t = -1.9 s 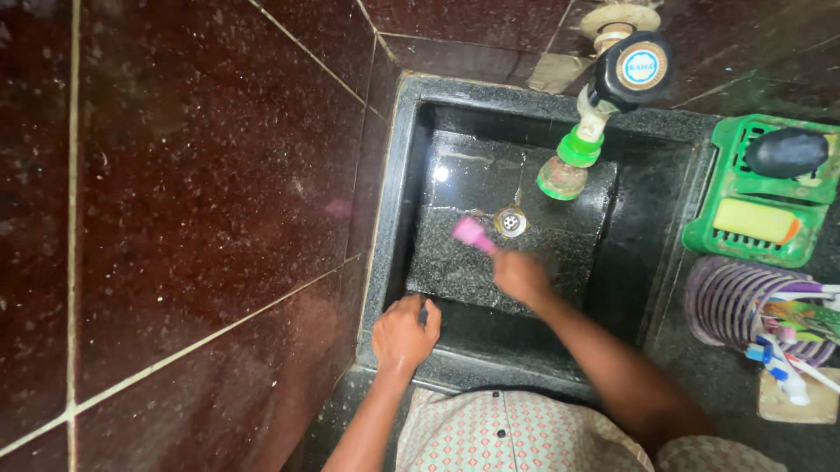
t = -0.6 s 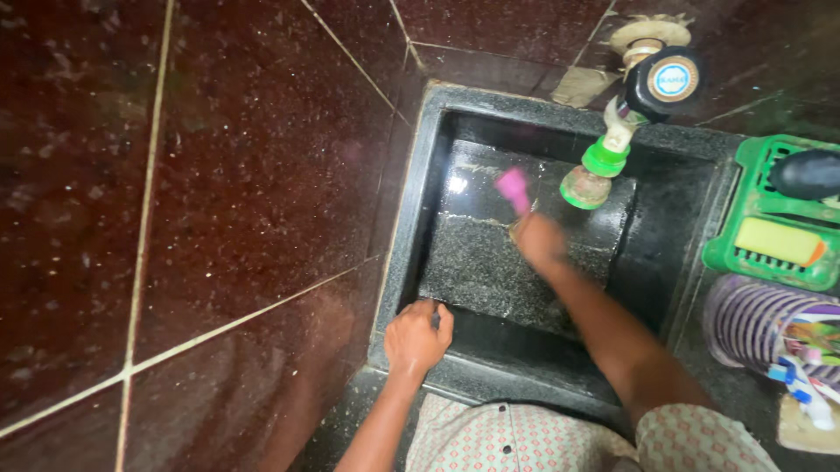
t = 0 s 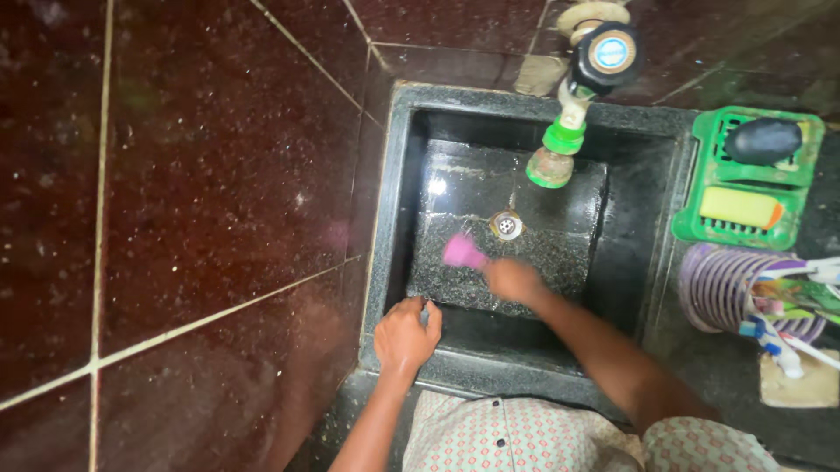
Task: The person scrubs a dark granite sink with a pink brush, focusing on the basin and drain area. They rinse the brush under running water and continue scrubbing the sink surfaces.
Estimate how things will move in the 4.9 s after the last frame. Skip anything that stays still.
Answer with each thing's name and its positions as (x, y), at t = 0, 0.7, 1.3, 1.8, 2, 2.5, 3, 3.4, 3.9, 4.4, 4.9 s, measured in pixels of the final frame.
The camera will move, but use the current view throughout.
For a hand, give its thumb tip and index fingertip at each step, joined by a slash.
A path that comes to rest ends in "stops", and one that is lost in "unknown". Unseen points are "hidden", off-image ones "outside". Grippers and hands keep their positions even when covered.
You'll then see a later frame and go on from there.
pink scrub brush: (467, 254) (514, 208) (448, 249) (428, 265) (439, 179) (442, 276) (466, 206) (485, 177) (496, 174) (475, 205) (454, 235)
right hand: (493, 269)/(500, 275) (531, 230)/(533, 242) (480, 256)/(486, 258) (457, 260)/(462, 259) (457, 182)/(472, 187) (468, 280)/(474, 281) (485, 224)/(491, 233) (493, 202)/(500, 214) (509, 190)/(519, 195) (535, 206)/(540, 218) (477, 243)/(489, 251)

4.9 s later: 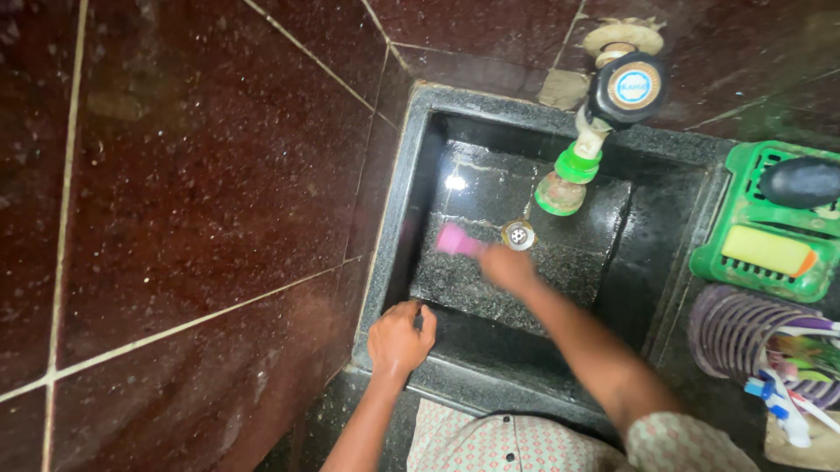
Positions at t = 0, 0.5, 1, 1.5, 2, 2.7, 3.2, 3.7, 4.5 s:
pink scrub brush: (462, 243) (466, 270) (458, 278) (490, 238) (518, 217) (443, 281) (482, 221) (516, 232) (498, 248)
right hand: (484, 254)/(495, 262) (496, 270)/(508, 276) (491, 287)/(495, 291) (514, 250)/(522, 258) (533, 235)/(539, 248) (460, 286)/(477, 296) (503, 227)/(513, 240) (521, 249)/(528, 253) (516, 270)/(521, 278)

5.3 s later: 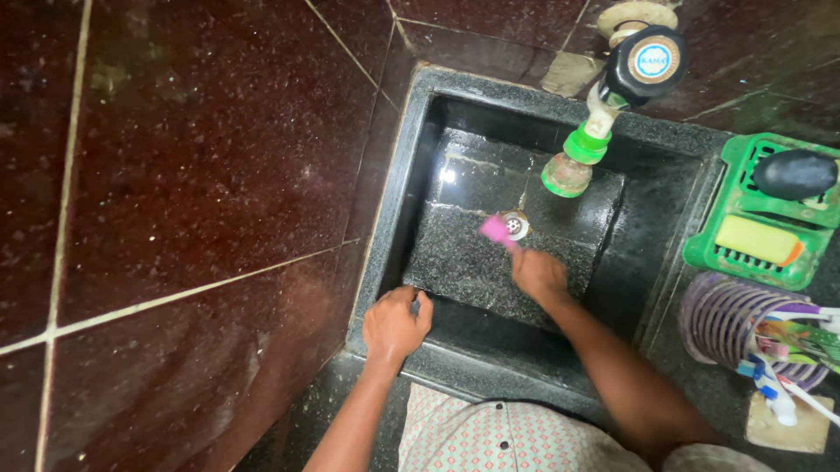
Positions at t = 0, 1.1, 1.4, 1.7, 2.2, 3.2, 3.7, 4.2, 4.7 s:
pink scrub brush: (500, 233) (567, 210) (529, 201) (495, 224) (439, 263) (461, 158) (445, 194) (504, 209) (456, 260)
right hand: (508, 262)/(517, 277) (574, 215)/(574, 233) (541, 228)/(542, 234) (560, 210)/(564, 211) (466, 270)/(474, 278) (468, 184)/(478, 197) (467, 204)/(479, 212) (526, 235)/(528, 241) (483, 272)/(488, 279)

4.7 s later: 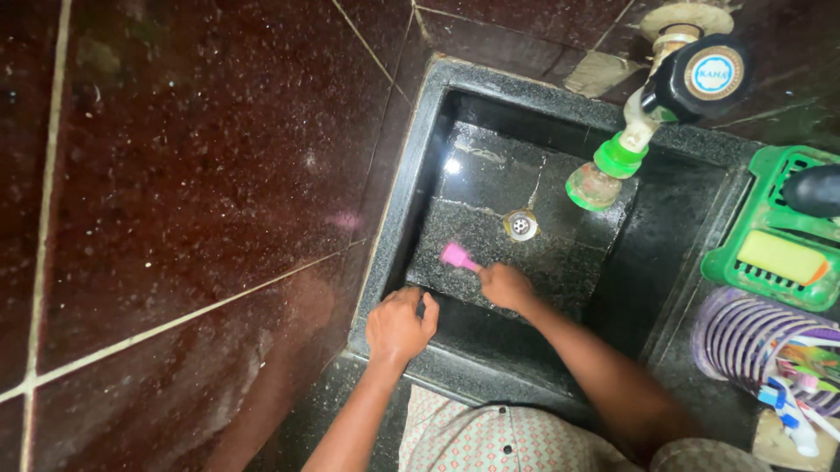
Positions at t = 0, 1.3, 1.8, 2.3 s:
pink scrub brush: (461, 258) (504, 150) (443, 277) (449, 274)
right hand: (488, 273)/(493, 279) (516, 168)/(523, 186) (465, 278)/(480, 287) (475, 277)/(487, 286)

